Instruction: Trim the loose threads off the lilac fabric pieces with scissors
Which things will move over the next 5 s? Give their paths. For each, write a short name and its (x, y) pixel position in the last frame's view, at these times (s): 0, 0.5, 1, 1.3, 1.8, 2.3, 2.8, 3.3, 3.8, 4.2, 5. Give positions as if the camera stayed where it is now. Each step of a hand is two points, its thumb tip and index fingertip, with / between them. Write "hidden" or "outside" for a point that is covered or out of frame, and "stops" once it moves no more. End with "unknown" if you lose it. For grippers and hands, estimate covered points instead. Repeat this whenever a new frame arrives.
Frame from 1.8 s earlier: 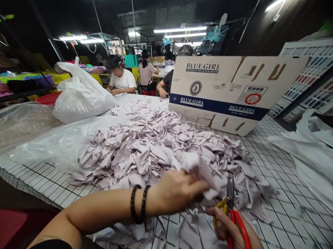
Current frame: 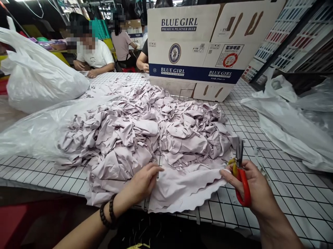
red and yellow scissors: (239, 169) (267, 181) (290, 92) (194, 140) (194, 157) (178, 162) (201, 170) (199, 173) (204, 184) (199, 183) (197, 185)
lilac fabric piece: (185, 187) (192, 191) (218, 175) (176, 157) (172, 155) (177, 171) (178, 166) (182, 173) (186, 176) (185, 178) (184, 179)
left hand: (156, 177)/(165, 172) (163, 163)/(168, 165) (175, 198)/(169, 204) (169, 171)/(169, 183) (178, 180)/(182, 188) (180, 173)/(184, 185) (176, 165)/(184, 173) (182, 168)/(190, 175) (182, 170)/(180, 184) (183, 171)/(181, 183) (184, 170)/(187, 184)
right hand: (218, 172)/(231, 166) (237, 180)/(244, 177) (226, 94)/(230, 98) (179, 149)/(189, 140) (180, 162)/(191, 155) (170, 174)/(175, 162) (179, 175)/(185, 165) (184, 177)/(195, 170) (198, 186)/(211, 185) (196, 186)/(207, 185) (194, 187)/(207, 189)

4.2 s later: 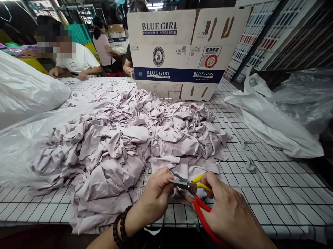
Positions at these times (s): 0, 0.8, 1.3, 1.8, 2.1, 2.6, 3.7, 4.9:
red and yellow scissors: (194, 190) (193, 192) (194, 194) (205, 189) (193, 182) (186, 100) (200, 170) (199, 166)
lilac fabric piece: (180, 188) (178, 189) (178, 189) (180, 186) (170, 175) (199, 177) (170, 167) (172, 189)
left hand: (176, 180)/(176, 194) (177, 179)/(182, 194) (178, 181)/(182, 197) (174, 177)/(175, 192) (147, 167)/(151, 178) (131, 165)/(140, 167) (153, 149)/(157, 149) (168, 164)/(172, 174)
right hand: (192, 193)/(202, 191) (190, 195)/(203, 196) (193, 197)/(208, 199) (185, 195)/(199, 187) (183, 177)/(192, 174) (171, 121)/(183, 107) (190, 174)/(200, 169) (180, 174)/(190, 167)

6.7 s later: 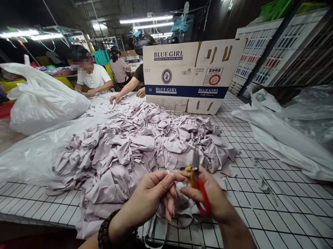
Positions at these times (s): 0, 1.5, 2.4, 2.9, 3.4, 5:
red and yellow scissors: (196, 178) (195, 189) (186, 198) (187, 199) (188, 202) hidden
lilac fabric piece: (180, 201) (174, 194) (171, 202) (171, 202) (171, 204) (121, 77)
left hand: (177, 176)/(183, 182) (166, 177)/(169, 193) (171, 185)/(173, 202) (172, 185)/(174, 203) (172, 187)/(173, 206) (137, 76)/(135, 78)
right hand: (179, 186)/(185, 173) (181, 193)/(195, 189) (182, 202)/(193, 198) (186, 203)/(198, 202) (187, 205)/(200, 204) unknown

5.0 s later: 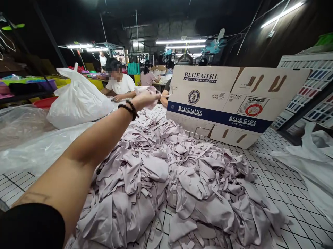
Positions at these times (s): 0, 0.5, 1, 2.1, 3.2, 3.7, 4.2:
red and yellow scissors: hidden (161, 179) outside outside (211, 243) outside outside
lilac fabric piece: hidden (150, 173) (193, 211) (203, 247) (192, 246) outside outside

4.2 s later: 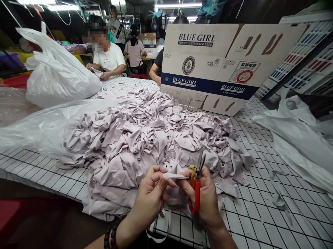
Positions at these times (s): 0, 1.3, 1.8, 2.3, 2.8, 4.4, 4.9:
red and yellow scissors: (197, 180) (195, 198) (195, 198) (196, 201) (207, 198) (275, 183) (240, 168)
lilac fabric piece: (175, 180) (181, 191) (181, 191) (182, 192) (187, 192) (215, 187) (200, 174)
left hand: (171, 176)/(173, 189) (178, 185)/(176, 202) (180, 183)/(175, 199) (180, 184)/(180, 197) (180, 184)/(180, 198) (171, 174)/(173, 172) (176, 168)/(173, 167)
right hand: (175, 179)/(188, 173) (188, 202)/(202, 197) (189, 203)/(206, 203) (191, 202)/(210, 205) (193, 201)/(209, 205) (250, 181)/(249, 184) (226, 169)/(237, 167)

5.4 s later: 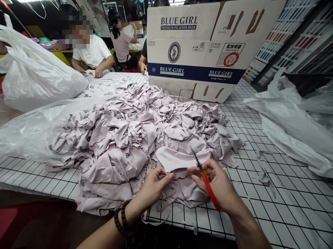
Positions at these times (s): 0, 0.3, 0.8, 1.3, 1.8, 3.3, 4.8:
red and yellow scissors: (203, 174) (180, 172) (185, 166) (187, 179) (184, 179) (188, 183) (207, 147)
lilac fabric piece: (181, 160) (171, 162) (168, 162) (176, 164) (175, 164) (176, 169) (131, 151)
left hand: (176, 174)/(170, 179) (173, 172)/(176, 181) (167, 163)/(170, 174) (169, 168)/(171, 182) (168, 170)/(170, 184) (170, 171)/(172, 183) (130, 103)/(138, 123)
right hand: (188, 179)/(202, 172) (169, 175)/(180, 167) (172, 167)/(185, 166) (183, 182)/(193, 178) (181, 181)/(191, 179) (184, 184)/(199, 186) (193, 153)/(198, 163)

